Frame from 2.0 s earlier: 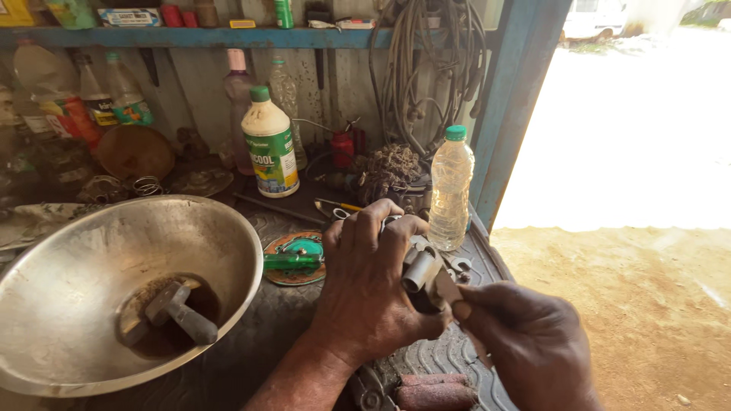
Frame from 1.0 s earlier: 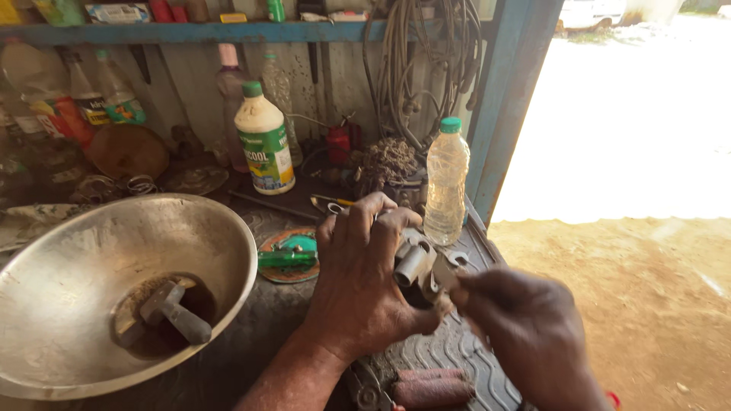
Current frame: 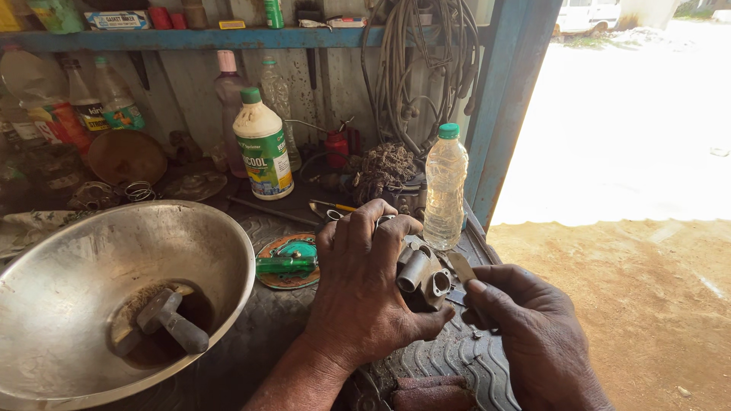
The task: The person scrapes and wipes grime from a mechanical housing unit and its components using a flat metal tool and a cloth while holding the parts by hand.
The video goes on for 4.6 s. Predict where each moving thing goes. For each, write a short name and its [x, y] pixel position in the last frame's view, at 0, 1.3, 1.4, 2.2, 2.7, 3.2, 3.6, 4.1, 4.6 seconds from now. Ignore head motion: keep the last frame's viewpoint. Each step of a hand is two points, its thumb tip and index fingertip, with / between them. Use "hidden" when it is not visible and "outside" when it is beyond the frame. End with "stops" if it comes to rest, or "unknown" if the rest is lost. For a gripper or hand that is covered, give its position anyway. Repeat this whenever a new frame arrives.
grey metal housing with tube ports: [420, 274] [415, 274] [414, 272] [411, 268] [409, 269] [406, 268] [404, 272] [404, 269] [411, 269]
flat metal scraper blade: [463, 269] [444, 283] [445, 277] [443, 279] [442, 282] [442, 282] [440, 296] [442, 294] [459, 274]
left hand: [446, 318]/[413, 221] [441, 311]/[409, 216] [443, 311]/[410, 216] [430, 315]/[407, 214] [432, 313]/[405, 215] [429, 309]/[403, 211] [430, 307]/[401, 209] [430, 309]/[400, 208] [433, 312]/[405, 215]
right hand: [476, 279]/[464, 279] [461, 293]/[451, 281] [462, 297]/[452, 280] [462, 301]/[452, 287] [457, 300]/[456, 282] [460, 302]/[456, 285] [459, 307]/[453, 286] [453, 304]/[446, 283] [471, 292]/[475, 280]

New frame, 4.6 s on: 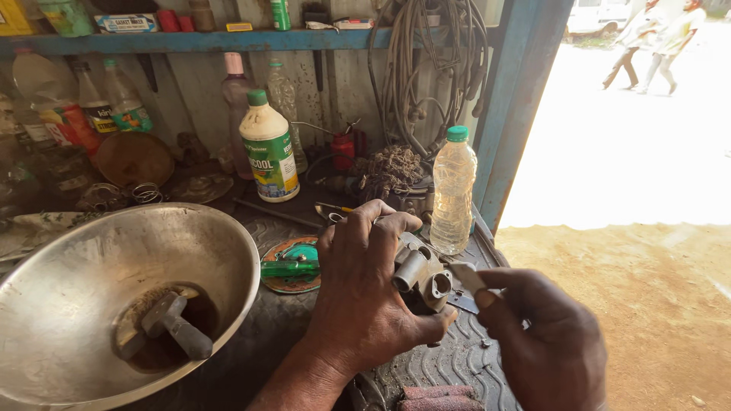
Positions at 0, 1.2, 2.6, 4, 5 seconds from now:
flat metal scraper blade: [468, 279] [453, 289] [457, 266] [451, 282] [445, 297]
right hand: [480, 297]/[484, 285] [465, 290]/[471, 274] [470, 286]/[474, 275] [468, 290]/[471, 288] [461, 305]/[459, 297]

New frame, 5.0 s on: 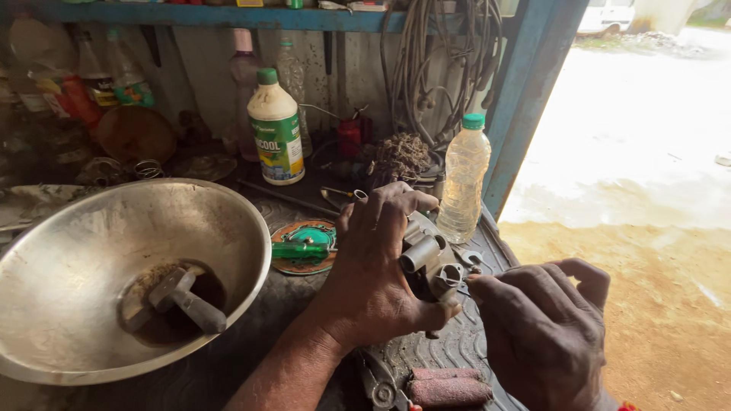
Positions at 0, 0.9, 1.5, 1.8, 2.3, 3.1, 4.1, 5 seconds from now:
grey metal housing with tube ports: [429, 260] [428, 262] [430, 260] [430, 262] [433, 262] [439, 259] [412, 241] [417, 253]
flat metal scraper blade: [460, 284] [445, 293] [455, 276] [455, 277] [472, 271] [476, 269] [483, 270] [451, 288]
reddish abrasive cloth: [448, 387] [448, 387] [448, 387] [448, 387] [448, 387] [448, 387] [448, 387] [459, 290]
left hand: [449, 307]/[430, 203] [452, 306]/[432, 201] [450, 303]/[432, 201] [449, 305]/[433, 199] [452, 300]/[431, 199] [463, 299]/[430, 196] [450, 280]/[400, 182] [451, 306]/[413, 212]
right hand: [476, 292]/[476, 284] [469, 291]/[463, 289] [481, 291]/[475, 279] [475, 290]/[471, 279] [489, 279]/[493, 272] [493, 278]/[491, 271] [496, 277]/[495, 270] [444, 389]/[463, 375]

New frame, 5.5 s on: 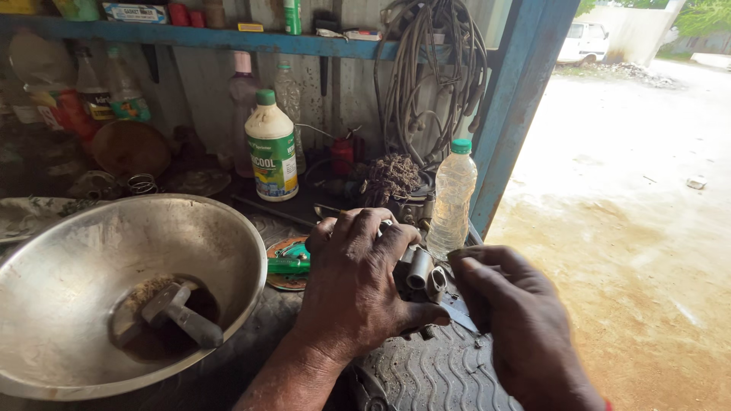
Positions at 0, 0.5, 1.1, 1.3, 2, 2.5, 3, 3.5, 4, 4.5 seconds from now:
grey metal housing with tube ports: [420, 274] [416, 273] [410, 269] [415, 263] [416, 263] [410, 267] [405, 265] [402, 271] [412, 260] [415, 265]
reddish abrasive cloth: [458, 258] [439, 258] hidden hidden hidden hidden hidden hidden hidden hidden
left hand: [448, 319]/[413, 233] [438, 315]/[408, 235] [439, 307]/[409, 234] [434, 304]/[407, 234] [435, 299]/[404, 233] [442, 305]/[399, 234] [444, 300]/[399, 233] [436, 285]/[400, 226] [436, 302]/[393, 231] [432, 294]/[398, 234]
right hand: [472, 264]/[459, 259] [450, 261]/[446, 265] [443, 265]/[445, 267] [438, 247]/[440, 252] [436, 243]/[440, 247] [443, 257]/[444, 266] [448, 266]/[449, 275] [428, 259]/[436, 267] [466, 261]/[468, 263] [434, 253]/[439, 260]

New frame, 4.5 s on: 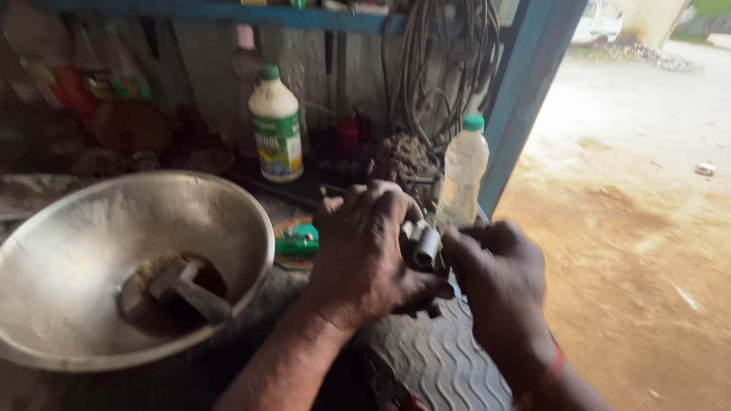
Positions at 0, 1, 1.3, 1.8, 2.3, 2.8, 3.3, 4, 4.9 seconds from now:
grey metal housing with tube ports: [424, 250] [398, 269] [407, 246] [410, 250] [411, 249] [411, 242] [412, 261] [424, 259] [425, 257]
flat metal scraper blade: [461, 291] [461, 291] [461, 291] [461, 291] [460, 291] [459, 292] [458, 292] [492, 234] [475, 242]
reddish abrasive cloth: hidden [465, 243] [435, 248] [451, 236] [442, 303] hidden hidden hidden hidden
left hand: [441, 280]/[407, 218] [451, 303]/[400, 213] [438, 283]/[392, 217] [437, 301]/[395, 222] [437, 291]/[406, 181] [425, 273]/[404, 199] [420, 278]/[398, 188] [444, 297]/[417, 194] [447, 300]/[414, 198]
right hand: [443, 238]/[447, 246] [468, 246]/[477, 276] [460, 245]/[463, 253] [451, 242]/[460, 244] [451, 281]/[434, 267] [411, 307]/[396, 272] [461, 287]/[465, 277] [500, 254]/[493, 250] [477, 257]/[477, 247]

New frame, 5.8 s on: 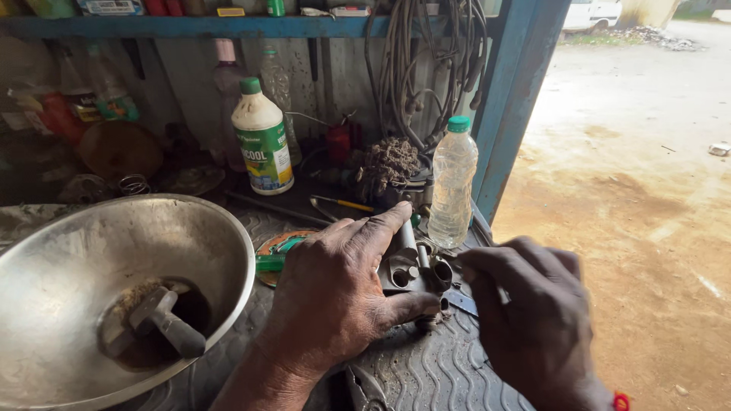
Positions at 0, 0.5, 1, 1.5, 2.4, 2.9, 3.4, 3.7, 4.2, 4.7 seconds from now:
grey metal housing with tube ports: [413, 269] [406, 268] [404, 269] [397, 275] [399, 275] [403, 276] [399, 278] [399, 280] [391, 283] [390, 278]
flat metal scraper blade: [453, 258] [448, 263] [444, 261] [457, 258] [439, 282] [443, 314] [445, 281] [431, 265] [432, 292] [428, 258]
left hand: [438, 310]/[397, 204] [433, 304]/[393, 201] [425, 311]/[392, 206] [417, 306]/[387, 202] [421, 314]/[398, 203] [419, 314]/[400, 207] [413, 323]/[397, 214] [421, 319]/[400, 210] [411, 320]/[395, 208] [414, 313]/[387, 207]
right hand: [466, 267]/[464, 260] [468, 270]/[466, 261] [464, 269]/[458, 261] [477, 266]/[468, 243] [451, 302]/[438, 286] [459, 312]/[458, 297] [468, 282]/[464, 273] [467, 278]/[451, 266] [458, 293]/[448, 281] [456, 266]/[449, 255]

